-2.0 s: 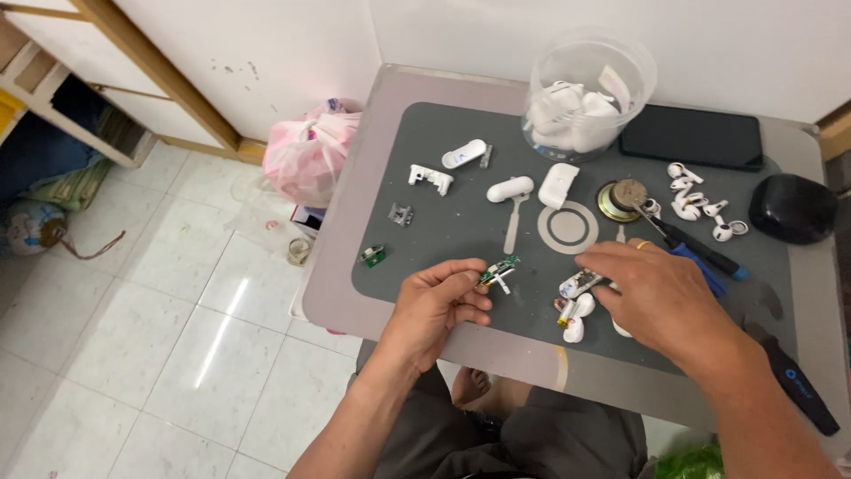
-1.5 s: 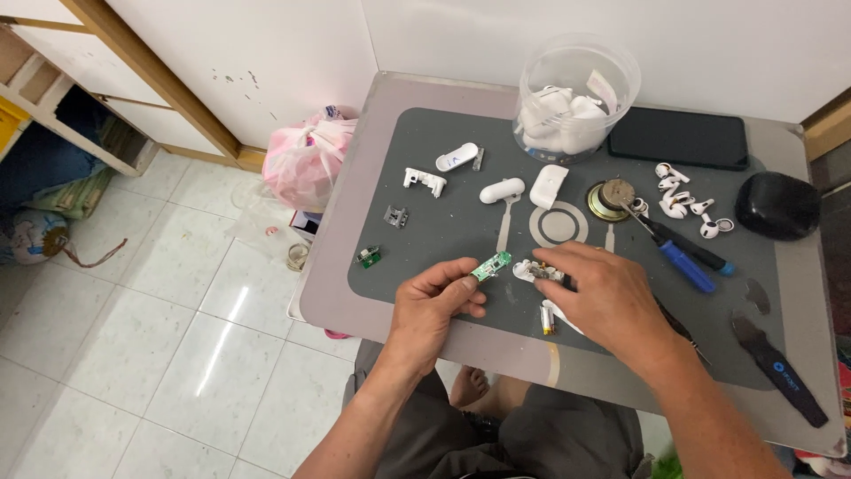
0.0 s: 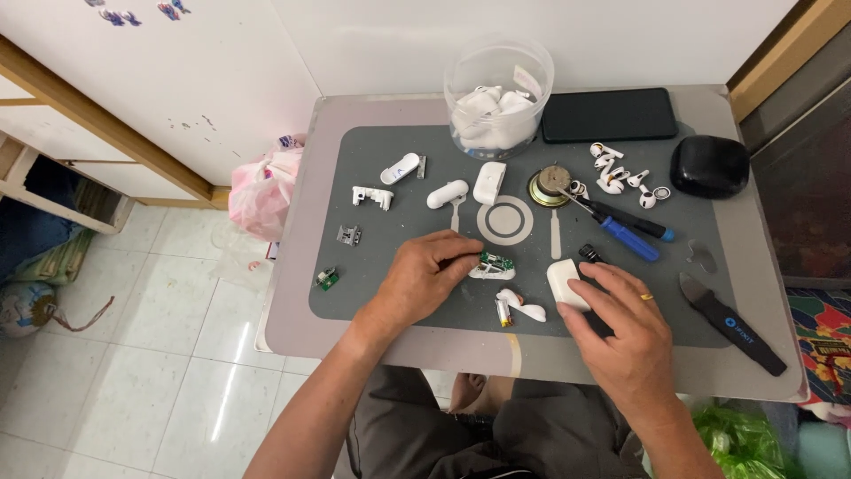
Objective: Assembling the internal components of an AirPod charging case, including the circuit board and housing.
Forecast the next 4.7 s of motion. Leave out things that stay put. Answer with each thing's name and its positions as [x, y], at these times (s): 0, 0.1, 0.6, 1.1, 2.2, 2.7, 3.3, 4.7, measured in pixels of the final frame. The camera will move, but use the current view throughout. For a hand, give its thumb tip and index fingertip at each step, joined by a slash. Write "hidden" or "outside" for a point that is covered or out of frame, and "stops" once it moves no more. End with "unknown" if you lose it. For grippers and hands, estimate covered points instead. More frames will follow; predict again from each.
long green circuit board with white strip: [493, 261] [493, 259] [486, 248] [447, 269] [448, 274] [448, 274] hidden [484, 266]
white inner housing with gold flex cable: [493, 271] [493, 271] [493, 271] [493, 271] [526, 270] [526, 276] [501, 245] [499, 260]
left hand: [476, 259]/[483, 247] [477, 264]/[482, 248] [471, 264]/[474, 245] [436, 283]/[437, 270] [523, 306]/[524, 297] [527, 306]/[524, 267] [493, 265]/[502, 241] [469, 279]/[472, 268]
right hand: [565, 300]/[571, 284] [566, 300]/[572, 284] [566, 300]/[571, 283] [579, 294]/[583, 280] [535, 301]/[544, 257] [533, 308]/[549, 263] [549, 306]/[558, 264] [649, 305]/[637, 296]

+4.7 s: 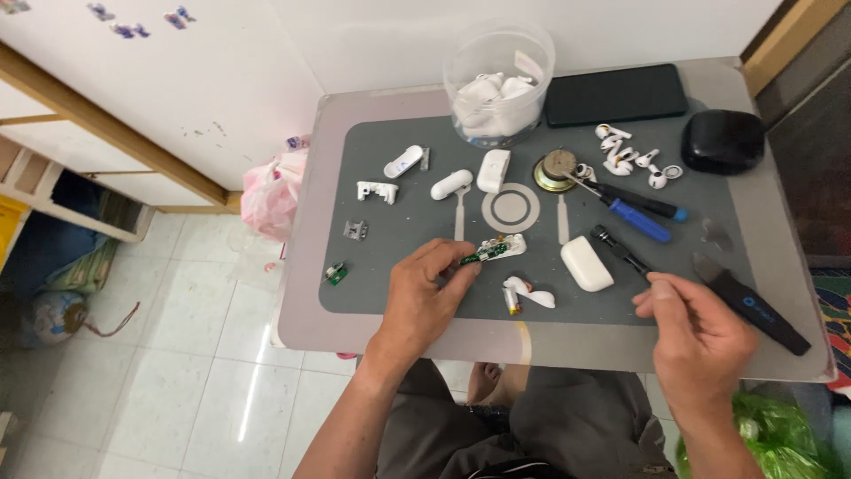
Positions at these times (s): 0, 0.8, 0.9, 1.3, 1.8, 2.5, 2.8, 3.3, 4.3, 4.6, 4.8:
long green circuit board with white strip: [489, 251] [503, 239] [505, 237] [504, 244] [494, 230] [508, 242] [436, 233] [391, 247] stops
small green circuit board: [336, 273] [336, 273] [336, 273] [336, 273] [336, 273] [336, 273] [336, 273] [336, 273] [501, 250] [504, 243] [508, 242]
left hand: [475, 266]/[477, 255] [498, 248]/[499, 234] [501, 246]/[501, 236] [501, 254]/[498, 236] [484, 240]/[490, 237] [499, 254]/[500, 242] [431, 252]/[432, 243] [306, 290]/[305, 276] [498, 263]/[497, 253] [505, 254]/[500, 243] [507, 254]/[502, 237]

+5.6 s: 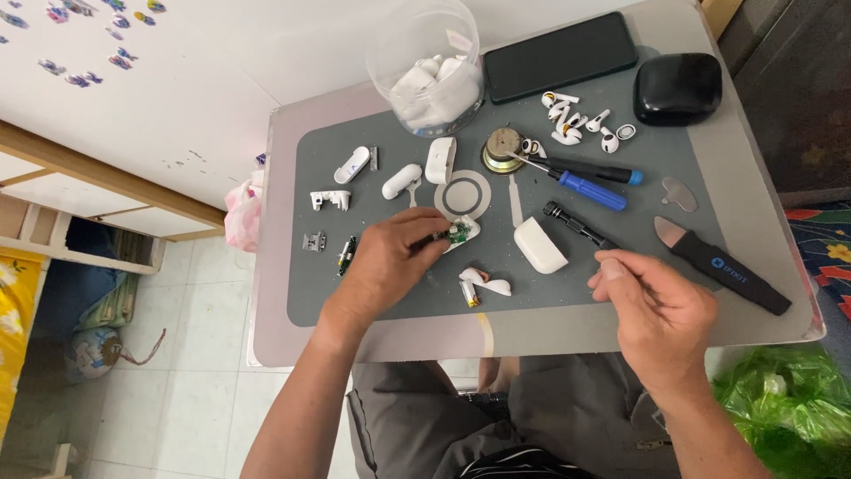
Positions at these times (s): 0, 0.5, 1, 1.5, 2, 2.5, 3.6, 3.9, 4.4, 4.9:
small green circuit board: [456, 233] [460, 230] [470, 251] [451, 276] [434, 300] stops
small silver battery with yellow tape: [469, 293] [469, 293] [469, 293] [469, 293] [469, 293] [469, 293] [475, 308] [445, 284] [458, 235] [465, 238]
white two-lobed plastic insert: [487, 282] [487, 282] [487, 282] [487, 282] [487, 282] [487, 282] [489, 270] [494, 269] [511, 261] [520, 262]
left hand: [445, 242]/[451, 226] [449, 235]/[446, 244] [452, 247]/[452, 242] [458, 254]/[451, 264] [424, 291]/[424, 279] [437, 245]/[450, 216] [464, 309]/[456, 302] [432, 289]/[433, 284] [451, 243]/[453, 244] [469, 246]/[470, 225]
right hand: [612, 266]/[599, 258] [612, 265]/[600, 258] [611, 266]/[600, 258] [610, 266]/[598, 257] [610, 266]/[599, 257] [540, 277]/[544, 248] [495, 278]/[496, 273] [501, 278]/[508, 276] [528, 266]/[520, 272] [527, 267]/[530, 252]

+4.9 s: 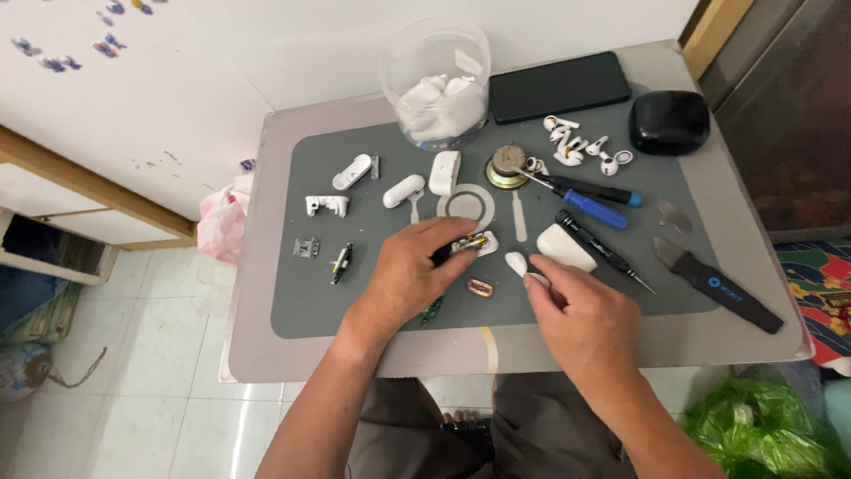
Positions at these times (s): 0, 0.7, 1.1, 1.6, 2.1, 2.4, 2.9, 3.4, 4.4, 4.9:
white inner housing with gold flex cable: [480, 245] [480, 245] [480, 245] [480, 245] [480, 245] [480, 245] [480, 245] [464, 254] stops
small green circuit board: [431, 310] [431, 310] [431, 310] [429, 308] [426, 306] [440, 299] [450, 285] [455, 247] stops
small silver battery with yellow tape: [469, 242] [459, 250] [454, 254] [454, 257] [454, 257] [454, 257] [454, 257] hidden hidden hidden
left hand: [475, 250]/[478, 228] [464, 254]/[469, 248] [453, 266]/[460, 230] [428, 305]/[418, 270] [429, 320]/[421, 305] [420, 304]/[429, 335] [444, 303]/[444, 278] [445, 258]/[453, 236] [460, 257]/[465, 237] [456, 268]/[463, 240]
right hand: [532, 274]/[535, 259] [525, 274]/[530, 261] [519, 276]/[523, 262] [524, 282]/[529, 268] [457, 288]/[447, 268] [445, 309]/[433, 284] [464, 297]/[452, 288] [482, 262]/[469, 238] stops

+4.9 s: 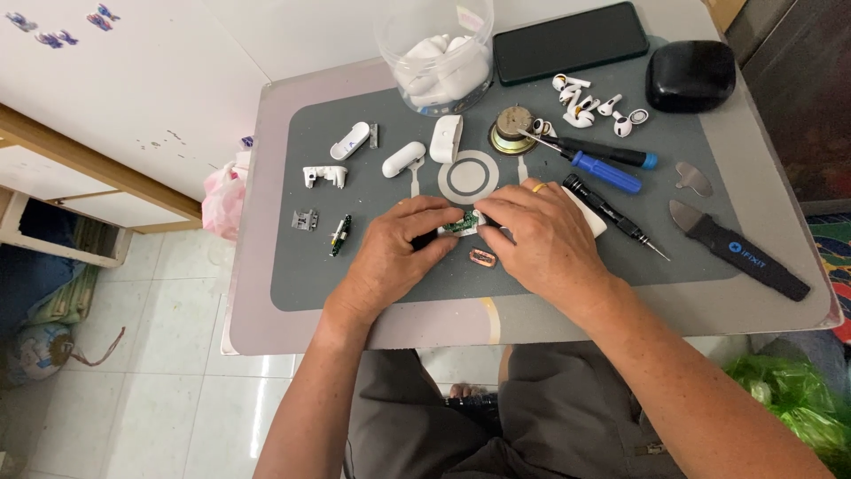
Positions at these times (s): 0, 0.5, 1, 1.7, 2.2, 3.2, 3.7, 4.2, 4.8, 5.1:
white inner housing with gold flex cable: [463, 226] [460, 239] [473, 241] [473, 246] [476, 246] [461, 238] stops
small green circuit board: [461, 222] [458, 236] [462, 239] [466, 239] [470, 240] [452, 226] [447, 227] [457, 223] stops
black precision screwdriver: [610, 213] [610, 213] [610, 213] [610, 213] [593, 201] [610, 43] [620, 57] [608, 50] [604, 52] [602, 55]
left hand: [459, 239]/[466, 208] [462, 259]/[462, 224] [458, 253]/[455, 234] [457, 254]/[463, 238] [461, 256]/[467, 239] [449, 242]/[443, 210] [450, 245]/[440, 208] [449, 235]/[452, 223] stops
right hand: [485, 227]/[474, 209] [486, 232]/[467, 223] [599, 161]/[592, 142] [645, 193]/[644, 188] [613, 214]/[591, 198] [615, 27]/outside [637, 31]/[656, 7] [615, 31]/[647, 2] [609, 24]/outside [600, 33]/outside

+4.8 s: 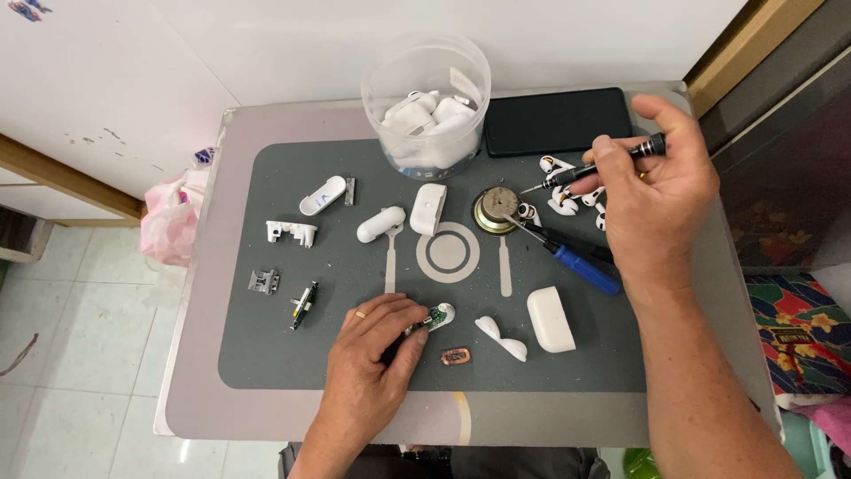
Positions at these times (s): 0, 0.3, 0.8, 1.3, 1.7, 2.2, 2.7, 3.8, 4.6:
black precision screwdriver: [597, 166] [596, 171] [587, 175] [585, 174] [512, 242] [447, 292] [445, 293] [435, 308] [449, 311]
right hand: [605, 140]/[628, 105] [595, 147]/[624, 102] [587, 153]/[601, 114] [588, 152]/[605, 112] [538, 196]/[552, 143] [477, 252]/[481, 202] [472, 253]/[474, 209] [466, 270]/[462, 233] [463, 271]/[462, 235]

